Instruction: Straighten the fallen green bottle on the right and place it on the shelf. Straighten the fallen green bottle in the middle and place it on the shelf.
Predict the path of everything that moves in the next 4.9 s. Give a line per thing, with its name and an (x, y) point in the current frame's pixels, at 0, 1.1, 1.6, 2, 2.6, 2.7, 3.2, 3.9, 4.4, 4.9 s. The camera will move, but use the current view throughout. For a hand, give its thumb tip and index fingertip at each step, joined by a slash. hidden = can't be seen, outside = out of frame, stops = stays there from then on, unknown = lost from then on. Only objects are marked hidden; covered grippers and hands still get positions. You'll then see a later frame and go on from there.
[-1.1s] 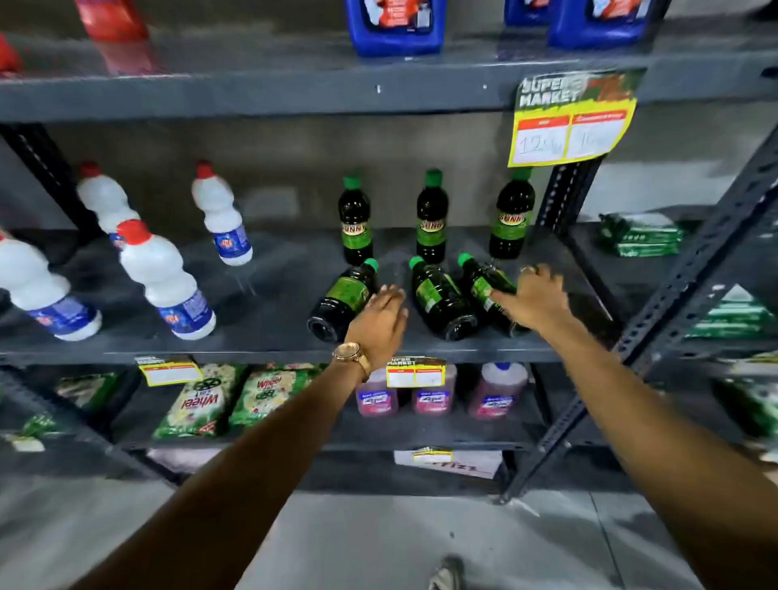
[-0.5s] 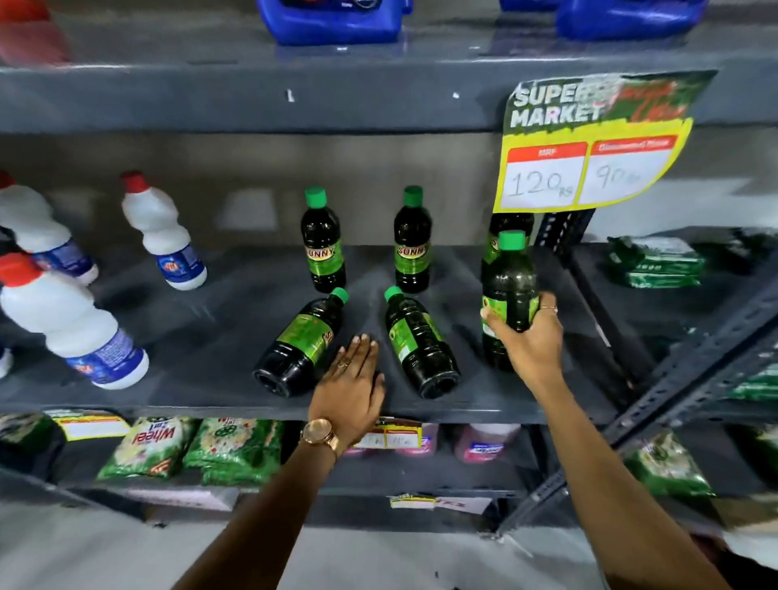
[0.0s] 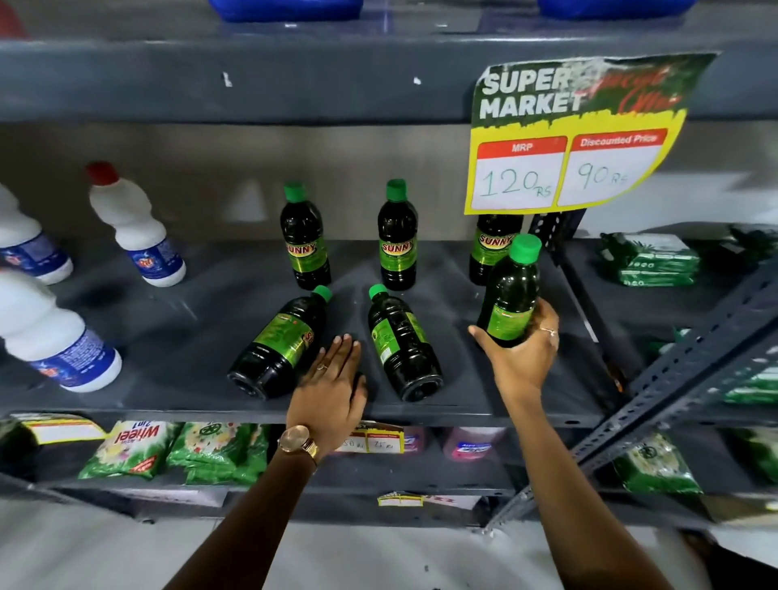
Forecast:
dark bottle with green cap and label: (511, 296) (521, 327) (530, 357) stops
dark bottle with green cap and label: (402, 344) (402, 344) (402, 344) (402, 344) (395, 342) (394, 342) (406, 298) (404, 290) (403, 306) (407, 356)
left hand: (361, 377)/(353, 341) (364, 379)/(355, 343) (362, 378)/(352, 344) (361, 377)/(353, 340) (239, 327)/(247, 306) (240, 337)/(246, 314) (249, 333)/(251, 309) stops
right hand: (472, 329)/(528, 301) (482, 365)/(529, 340) (484, 393)/(534, 371) (481, 397)/(552, 373) (374, 353)/(414, 345) (371, 355)/(401, 351) (358, 319)/(423, 293) (359, 325)/(412, 303) (359, 343)/(412, 323) (362, 386)/(425, 367)

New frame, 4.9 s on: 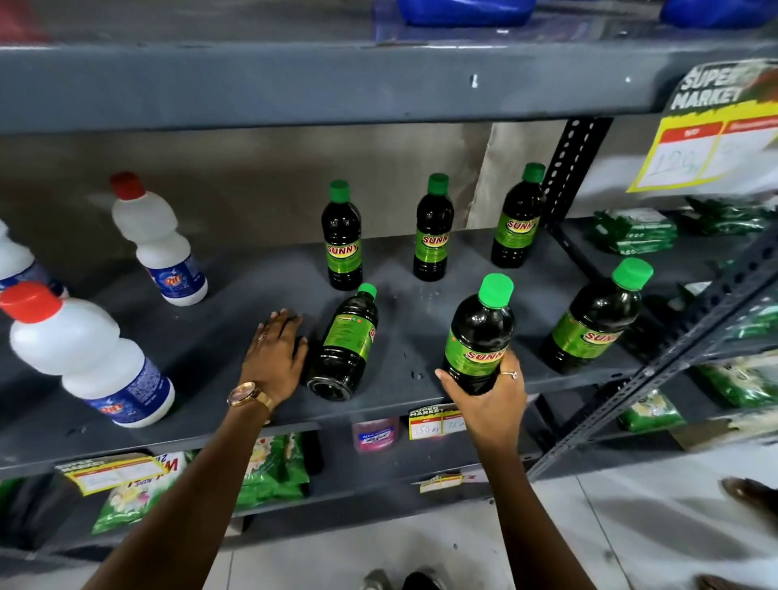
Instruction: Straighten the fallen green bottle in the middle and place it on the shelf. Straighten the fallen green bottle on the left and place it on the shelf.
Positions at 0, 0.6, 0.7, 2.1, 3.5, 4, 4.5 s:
dark bottle with green cap and label: (478, 337) (480, 334) (480, 334) (480, 334) (480, 334) (462, 336) (468, 334)
dark bottle with green cap and label: (344, 343) (344, 343) (344, 343) (358, 314) (349, 349) stops
left hand: (300, 339)/(297, 314) (299, 339)/(295, 314) (298, 341)/(296, 314) (299, 342)/(285, 313) (434, 434)/(402, 389) (493, 387)/(439, 344) (501, 386)/(434, 337)
right hand: (439, 371)/(489, 346) (343, 350)/(376, 361) (325, 331)/(364, 366) (332, 372)/(362, 337) (495, 426)/(520, 394) (550, 378)/(585, 330) (554, 381)/(590, 326)

